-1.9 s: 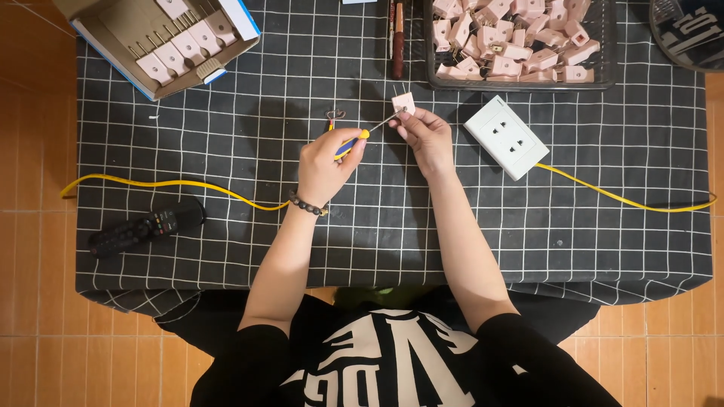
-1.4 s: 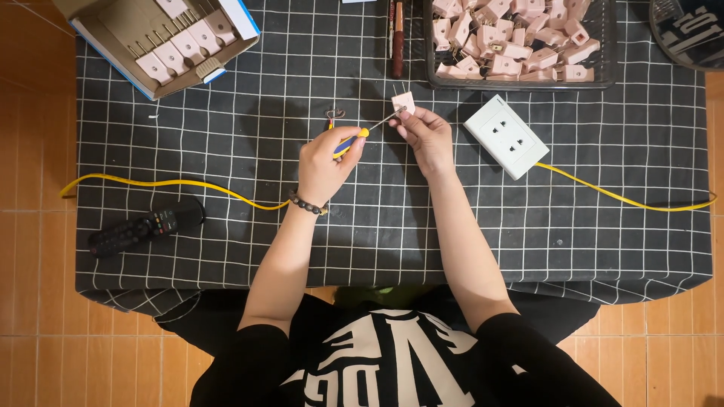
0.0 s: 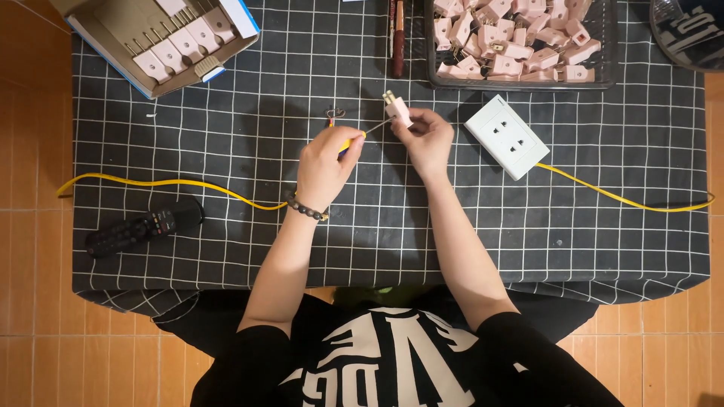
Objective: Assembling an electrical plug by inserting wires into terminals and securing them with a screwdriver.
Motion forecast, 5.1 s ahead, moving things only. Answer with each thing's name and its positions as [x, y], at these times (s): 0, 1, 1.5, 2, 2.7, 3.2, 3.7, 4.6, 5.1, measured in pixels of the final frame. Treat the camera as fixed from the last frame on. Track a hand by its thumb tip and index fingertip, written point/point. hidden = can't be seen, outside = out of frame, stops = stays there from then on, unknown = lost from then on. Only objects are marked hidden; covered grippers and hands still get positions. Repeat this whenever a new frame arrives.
right hand: [392, 123]/[403, 113] [397, 124]/[408, 118] [406, 113]/[407, 108] [404, 115]/[406, 110] [401, 118]/[410, 112] [395, 122]/[407, 116] [401, 120]/[410, 115] stops

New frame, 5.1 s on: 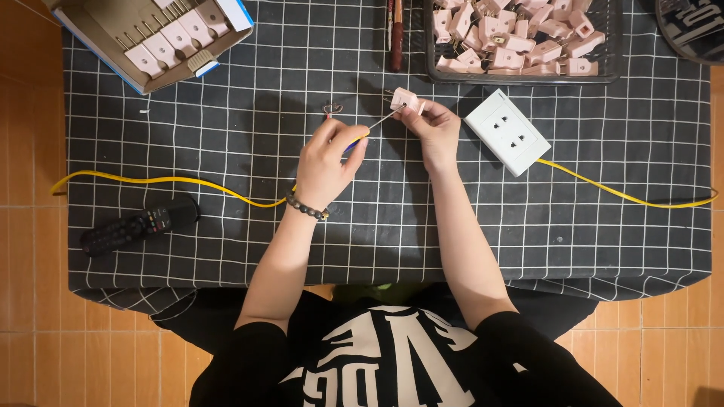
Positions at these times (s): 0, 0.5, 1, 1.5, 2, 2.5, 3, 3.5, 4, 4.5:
left hand: [363, 137]/[366, 131] [361, 135]/[362, 127] [357, 133]/[359, 125] [354, 130]/[354, 104] [357, 130]/[354, 100] [351, 128]/[352, 98] [350, 126]/[338, 92] [352, 130]/[348, 96] [355, 132]/[359, 105] [360, 134]/[373, 113]

